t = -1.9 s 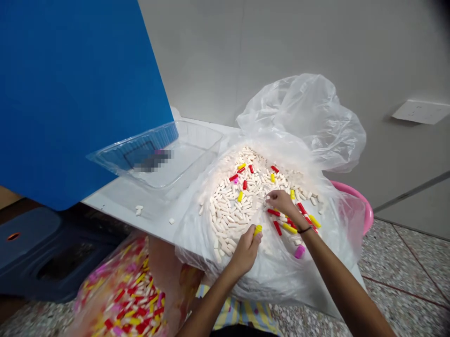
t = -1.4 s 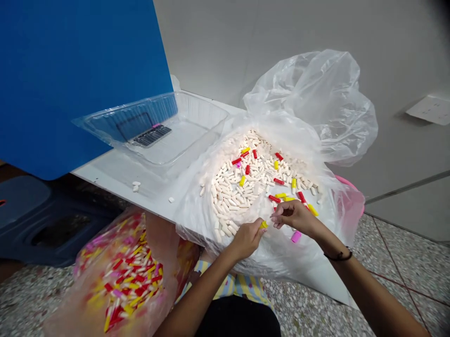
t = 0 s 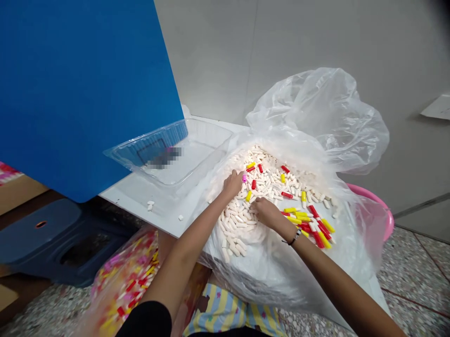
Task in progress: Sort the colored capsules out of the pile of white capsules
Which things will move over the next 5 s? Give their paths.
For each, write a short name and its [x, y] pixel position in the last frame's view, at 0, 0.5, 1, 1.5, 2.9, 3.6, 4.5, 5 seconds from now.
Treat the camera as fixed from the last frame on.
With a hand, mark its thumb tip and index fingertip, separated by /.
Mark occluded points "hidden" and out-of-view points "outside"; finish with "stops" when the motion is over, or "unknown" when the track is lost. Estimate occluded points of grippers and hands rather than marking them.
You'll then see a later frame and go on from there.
red capsule: [240, 180] [238, 182] [244, 216] [260, 234] hidden hidden hidden hidden
yellow capsule: [249, 196] [249, 196] [249, 196] [249, 196] [251, 209] [254, 227] [262, 243] [264, 250]
white capsule: hidden hidden [255, 208] [268, 234] hidden hidden hidden hidden
white capsule: hidden hidden hidden hidden hidden [265, 219] [272, 243] [271, 250]
left hand: [241, 181]/[244, 173] [241, 183]/[243, 183] [245, 206]/[241, 212] [253, 215]/[255, 225] [254, 212]/[257, 206] [250, 219]/[256, 220] [261, 229]/[260, 238] [255, 231]/[259, 236]
right hand: [260, 211]/[253, 212] [256, 214]/[249, 211] [263, 216]/[254, 210] [265, 237]/[269, 237] [252, 223]/[245, 221] [267, 221]/[269, 217] [275, 247]/[277, 243] [276, 258]/[283, 258]

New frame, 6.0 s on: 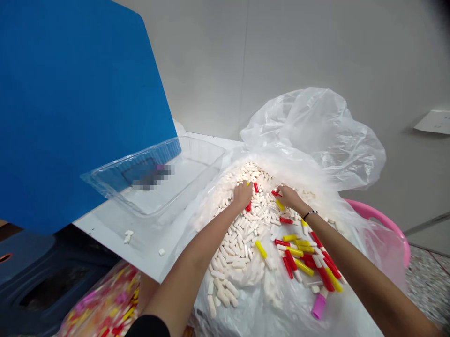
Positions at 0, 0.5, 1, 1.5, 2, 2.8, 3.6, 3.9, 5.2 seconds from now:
yellow capsule: [248, 183] [249, 220] [247, 258] [250, 272] [247, 277] [245, 281] [251, 273] [292, 250] hidden
red capsule: [242, 210] [240, 232] [236, 261] [235, 267] [233, 267] [235, 270] [236, 271] [243, 272] hidden
yellow capsule: [280, 205] [281, 226] [279, 230] [277, 234] [275, 240] stops
red capsule: [276, 194] [284, 231] hidden hidden hidden hidden hidden hidden hidden
white capsule: hidden hidden hidden [259, 225] [260, 274] [257, 283] [266, 270] [304, 245] hidden
left hand: [250, 191]/[252, 188] [248, 209]/[245, 219] [251, 253]/[249, 253] [246, 254]/[245, 265] [242, 252]/[241, 265] [247, 256]/[248, 272] [245, 254]/[246, 259] [244, 256]/[240, 250] unknown
right hand: [279, 197]/[277, 194] [288, 228]/[283, 224] [261, 230]/[257, 224] [261, 225]/[258, 224] [258, 282]/[263, 277] [251, 284]/[261, 282] [265, 269]/[271, 267] [305, 247]/[301, 241] [266, 294]/[269, 280]

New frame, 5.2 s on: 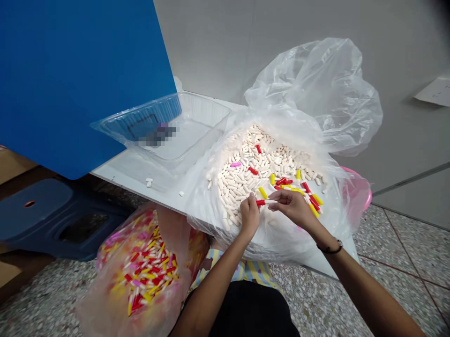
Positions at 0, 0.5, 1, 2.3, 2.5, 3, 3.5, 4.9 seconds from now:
yellow capsule: hidden hidden hidden [264, 212] [265, 214] [265, 212] [270, 220] [275, 218]
white capsule: [270, 201] [268, 213] [264, 211] hidden hidden hidden hidden hidden
white capsule: hidden hidden hidden hidden hidden [276, 196] [279, 217] [284, 217]
right hand: [268, 207]/[269, 202] [266, 217]/[271, 218] [263, 210]/[267, 213] [288, 185]/[284, 180] [282, 186]/[280, 186] [274, 200]/[275, 193] [277, 219]/[280, 218] [287, 215]/[286, 215]

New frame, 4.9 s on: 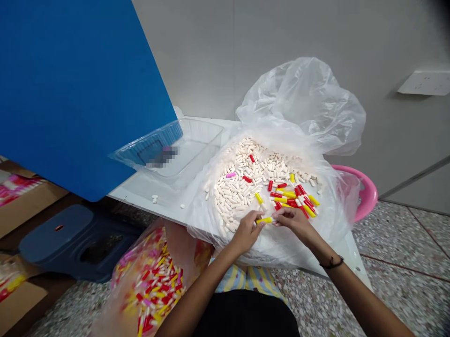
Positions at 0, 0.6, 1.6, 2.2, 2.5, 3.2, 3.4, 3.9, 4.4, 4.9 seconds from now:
pink capsule: [231, 175] [230, 174] [262, 226] [255, 228] [257, 230] hidden hidden hidden hidden [286, 205]
red capsule: [247, 179] [247, 179] [247, 179] [247, 179] [247, 179] [245, 177] [244, 176] [257, 205] [255, 210] hidden
white capsule: hidden hidden [265, 195] [256, 226] [260, 228] hidden hidden hidden hidden hidden
white capsule: hidden hidden hidden hidden hidden hidden [263, 187] [261, 203] [261, 208] hidden
left hand: [261, 218]/[264, 215] [231, 179]/[233, 172] [264, 229]/[264, 229] [251, 221]/[254, 236] [251, 221]/[254, 236] [245, 180]/[249, 181] [245, 179]/[248, 180] [250, 196]/[253, 198] [253, 199]/[258, 203] [257, 159]/[256, 157]
right hand: [274, 215]/[276, 216] [273, 194]/[267, 192] [263, 195]/[267, 198] [253, 229]/[262, 227] [251, 231]/[261, 229] [269, 194]/[265, 196] [264, 186]/[263, 185] [260, 205]/[266, 203] [259, 210]/[265, 209] [294, 197]/[291, 197]

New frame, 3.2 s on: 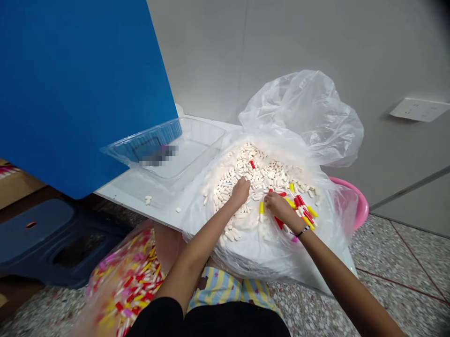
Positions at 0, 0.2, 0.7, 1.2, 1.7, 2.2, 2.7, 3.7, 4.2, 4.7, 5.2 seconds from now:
red capsule: [246, 184] [246, 184] [260, 216] [261, 221] hidden hidden hidden hidden hidden hidden hidden
red capsule: [252, 164] [252, 164] [252, 164] [252, 164] [251, 161] [264, 181] [257, 220] [282, 217] hidden hidden hidden
red capsule: [271, 192] [271, 192] [271, 192] [271, 192] [271, 192] [271, 192] [271, 192] [271, 192] [271, 187] [270, 236] [277, 243]
white capsule: hidden [265, 196] [268, 215] [268, 221] hidden hidden hidden hidden hidden hidden hidden
white capsule: hidden hidden hidden hidden hidden hidden hidden hidden hidden [305, 191] [290, 239]
left hand: [246, 187]/[249, 188] [248, 186]/[250, 188] [254, 206]/[257, 209] [258, 209]/[262, 214] [259, 167]/[258, 165] [263, 180]/[261, 175] [256, 215]/[259, 216] [282, 204]/[284, 209] [270, 189]/[269, 191] [273, 238]/[273, 248] [279, 247]/[278, 253]
right hand: [270, 204]/[266, 205] [266, 196]/[265, 195] [267, 218]/[273, 215] [267, 223]/[271, 222] [296, 210]/[292, 209] [288, 186]/[284, 186] [279, 201]/[276, 201] [292, 224]/[295, 227] [304, 203]/[302, 203] [305, 192]/[307, 193] [288, 242]/[289, 238]

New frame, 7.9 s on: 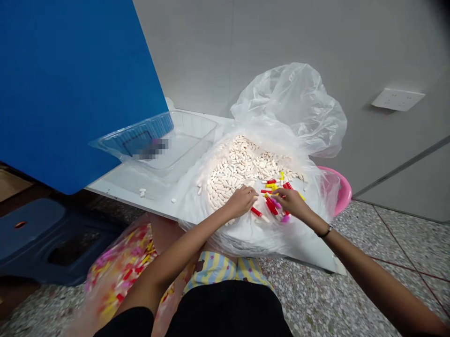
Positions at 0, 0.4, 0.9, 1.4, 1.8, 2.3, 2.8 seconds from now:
yellow capsule: [253, 191] [252, 189] [257, 203] [261, 210] [270, 218] [238, 195] [238, 195]
left hand: [256, 201]/[259, 198] [250, 192]/[250, 192] [257, 204]/[257, 214] [263, 214]/[256, 220] [266, 220]/[260, 217] [261, 190]/[262, 188] [272, 184]/[269, 180]
right hand: [274, 196]/[273, 198] [276, 177]/[274, 175] [267, 197]/[265, 191] [272, 210]/[274, 212] [273, 208]/[282, 224] [285, 177]/[279, 175] [283, 169]/[279, 168]

